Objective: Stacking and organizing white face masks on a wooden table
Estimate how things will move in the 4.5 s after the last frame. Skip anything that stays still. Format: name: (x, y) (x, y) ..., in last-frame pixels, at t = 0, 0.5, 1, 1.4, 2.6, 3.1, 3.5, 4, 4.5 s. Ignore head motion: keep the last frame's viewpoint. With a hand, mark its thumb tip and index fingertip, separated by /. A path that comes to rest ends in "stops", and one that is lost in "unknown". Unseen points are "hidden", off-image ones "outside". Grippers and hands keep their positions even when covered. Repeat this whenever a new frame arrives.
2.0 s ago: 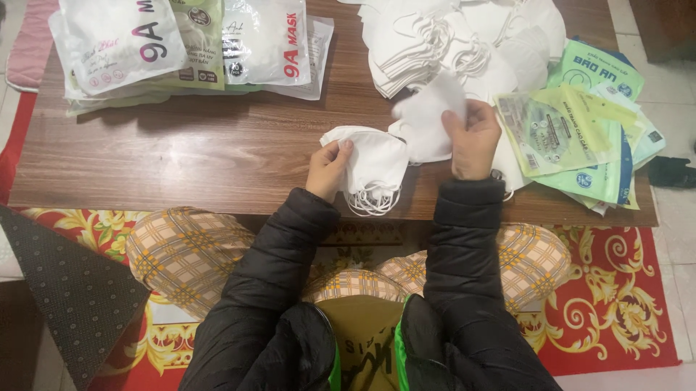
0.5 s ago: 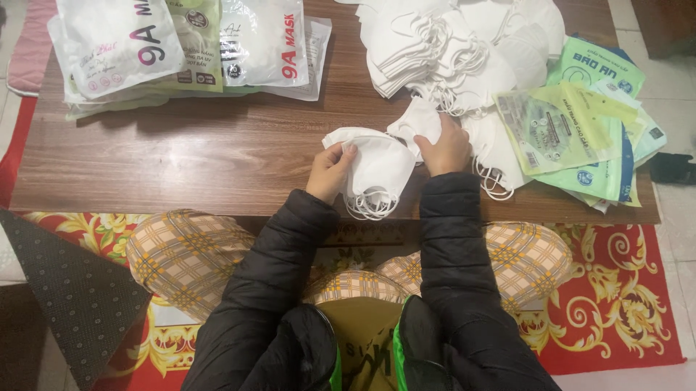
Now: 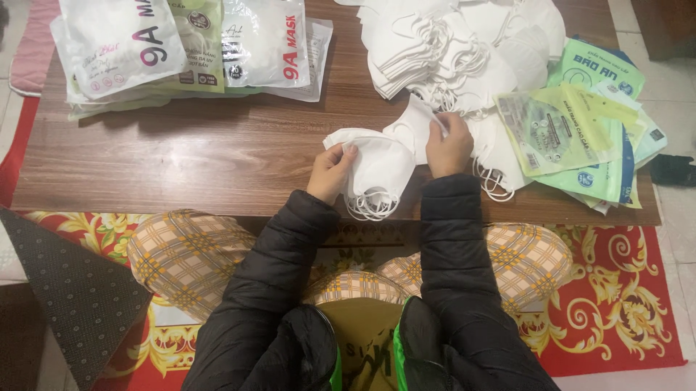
white face mask: (416, 128) (414, 143) (382, 165) (381, 167) (380, 168) (381, 166) hidden hidden hidden
white face mask: hidden hidden (414, 119) (414, 119) (411, 126) (447, 107) (388, 163) (381, 168) (376, 160)
right hand: (431, 123)/(436, 118) (427, 120)/(437, 111) (391, 148)/(397, 138) (388, 151)/(392, 141) (411, 139)/(429, 117) (463, 104)/(471, 100) (392, 147)/(399, 134) (383, 154)/(384, 141) (422, 117)/(425, 115)

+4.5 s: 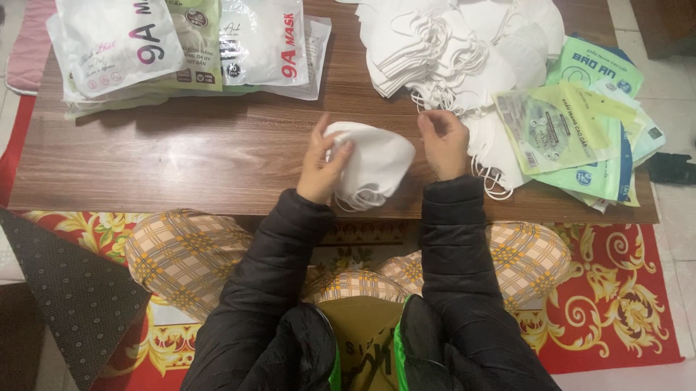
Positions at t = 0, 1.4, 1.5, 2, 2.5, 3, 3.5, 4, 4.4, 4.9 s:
stack of white face masks: (372, 162) (354, 161) (354, 156) (355, 158) (355, 157) (358, 162) stops
white face mask: (375, 159) (358, 157) (357, 152) (358, 153) (357, 153) hidden hidden hidden hidden hidden
white face mask: hidden hidden hidden (430, 114) (424, 113) (362, 157) (365, 159) (364, 159) hidden hidden
white face mask: hidden hidden hidden hidden hidden (431, 121) (431, 121) (429, 121) (393, 146) (362, 163)
left hand: (351, 146)/(352, 135) (334, 148)/(341, 131) (340, 149)/(339, 126) (342, 153)/(343, 130) (343, 151)/(342, 129) (342, 137)/(342, 133) (340, 138)/(340, 136) (340, 137)/(341, 136) (339, 136)/(341, 136) (346, 141)/(348, 138)
right hand: (421, 116)/(424, 114) (431, 130)/(466, 103) (430, 130)/(458, 109) (431, 130)/(454, 115) (429, 117)/(443, 113) (366, 146)/(375, 138) (421, 133)/(447, 110) (434, 124)/(448, 110) (403, 124)/(412, 116) (366, 147)/(373, 136)

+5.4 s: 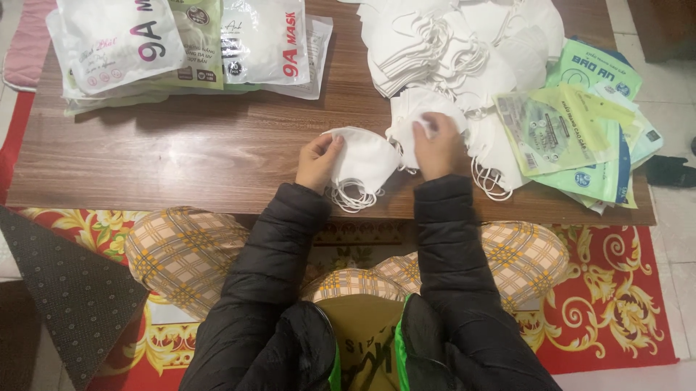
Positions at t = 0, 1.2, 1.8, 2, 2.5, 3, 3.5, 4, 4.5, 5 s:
white face mask: (424, 119) (395, 156) (365, 164) (363, 164) (370, 161) (368, 158) hidden hidden hidden hidden
white face mask: hidden hidden (431, 116) (431, 116) (431, 116) (423, 116) (367, 152) stops
left hand: (342, 138)/(342, 136) (341, 138)/(342, 136) (351, 141)/(354, 139) (356, 145)/(355, 140) (352, 143)/(353, 140) (348, 141)/(350, 138) (341, 134)/(345, 134) (339, 134)/(345, 135) (346, 139)/(345, 136) (341, 136)/(342, 129)
right hand: (415, 125)/(422, 116) (404, 130)/(410, 127) (368, 147)/(373, 141) (367, 146)/(372, 141) (432, 120)/(456, 96) (442, 108)/(448, 104) (385, 134)/(391, 129) (377, 140)/(383, 135) (428, 115)/(433, 111) (425, 126)/(454, 98)

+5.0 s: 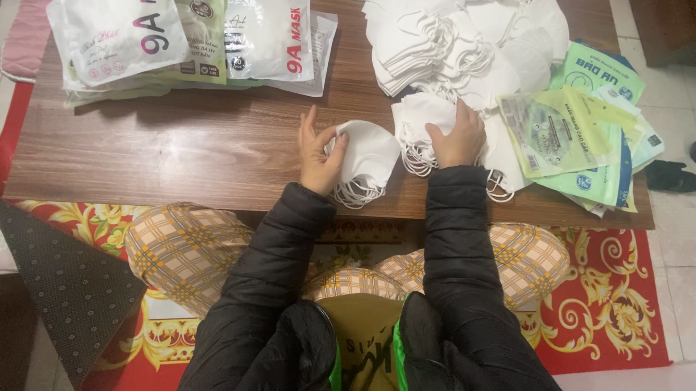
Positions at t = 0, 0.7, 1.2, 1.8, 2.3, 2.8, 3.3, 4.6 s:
stack of white face masks: (365, 157) (353, 155) (363, 154) (360, 148) (360, 148) (357, 149) (359, 153) (355, 147)
white face mask: (428, 116) (380, 139) (362, 150) (358, 142) (359, 142) (355, 143) hidden hidden
white face mask: hidden hidden (427, 114) (427, 114) (425, 115) (422, 104) (364, 148) (358, 140)
white face mask: hidden hidden hidden hidden hidden hidden (429, 116) (438, 102)
left hand: (345, 134)/(346, 128) (330, 127)/(334, 119) (337, 129)/(342, 121) (324, 124)/(330, 118) (325, 125)/(331, 120) (322, 124)/(329, 120) (336, 128)/(340, 122) (321, 125)/(323, 118)
right hand: (428, 127)/(458, 100) (401, 126)/(406, 118) (378, 135)/(384, 130) (432, 116)/(449, 103) (426, 126)/(449, 107) (447, 98)/(460, 94) (376, 133)/(384, 126) (457, 104)/(464, 101)

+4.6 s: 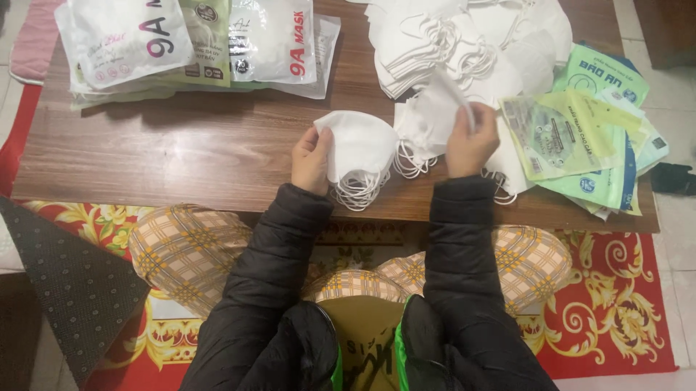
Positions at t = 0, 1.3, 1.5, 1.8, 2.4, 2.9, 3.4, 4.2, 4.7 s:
white face mask: (442, 106) (370, 153) (368, 143) (362, 138) (364, 145) (366, 146) (365, 148) (366, 148) hidden
white face mask: hidden (426, 123) (426, 123) (426, 123) (426, 123) (426, 123) (426, 123) (437, 106) (379, 143)
left hand: (325, 128)/(328, 122) (357, 141)/(355, 126) (338, 132)/(336, 118) (326, 128)/(327, 119) (333, 132)/(332, 122) (335, 134)/(335, 123) (337, 134)/(338, 127) stops
right hand: (460, 109)/(467, 106) (381, 140)/(386, 129) (407, 126)/(410, 116) (425, 136)/(449, 118) (426, 138)/(449, 116) (430, 135)/(445, 118) (434, 137)/(448, 114) (446, 110)/(453, 104) (394, 131)/(401, 117)

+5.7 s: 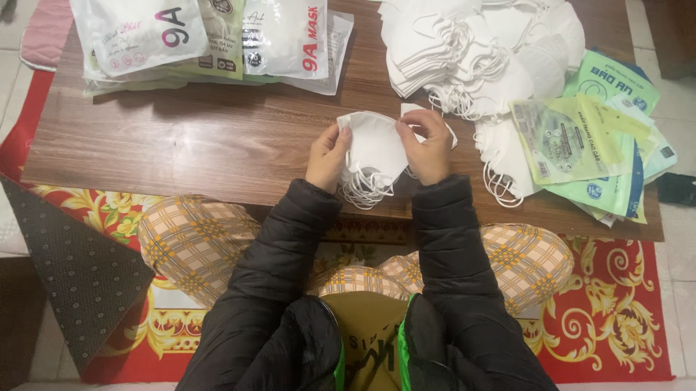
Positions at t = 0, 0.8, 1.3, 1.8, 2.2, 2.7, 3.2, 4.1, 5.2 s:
stack of white face masks: (372, 150) (372, 150) (375, 155) (380, 160) (383, 159) (378, 154) stops
white face mask: (377, 144) (382, 144) (377, 152) (382, 156) (386, 156) (382, 148) (381, 148) hidden hidden
white face mask: (428, 121) (428, 121) (428, 121) (428, 121) (428, 121) (428, 121) (428, 121) (396, 134) hidden
white face mask: hidden hidden hidden hidden hidden hidden hidden (419, 126) (383, 143)
left hand: (344, 129)/(350, 121) (344, 128)/(350, 122) (349, 132)/(357, 125) (357, 135)/(368, 124) (377, 159)/(376, 127) (364, 153)/(372, 140) (363, 152)/(372, 139) (359, 138)/(358, 130) (340, 128)/(351, 120)
right hand: (397, 123)/(400, 120) (401, 126)/(403, 121) (389, 132)/(394, 130) (382, 141)/(391, 116) (398, 125)/(402, 112) (421, 140)/(449, 116) (426, 138)/(444, 117) (429, 122)/(433, 120) (401, 127)/(407, 123)

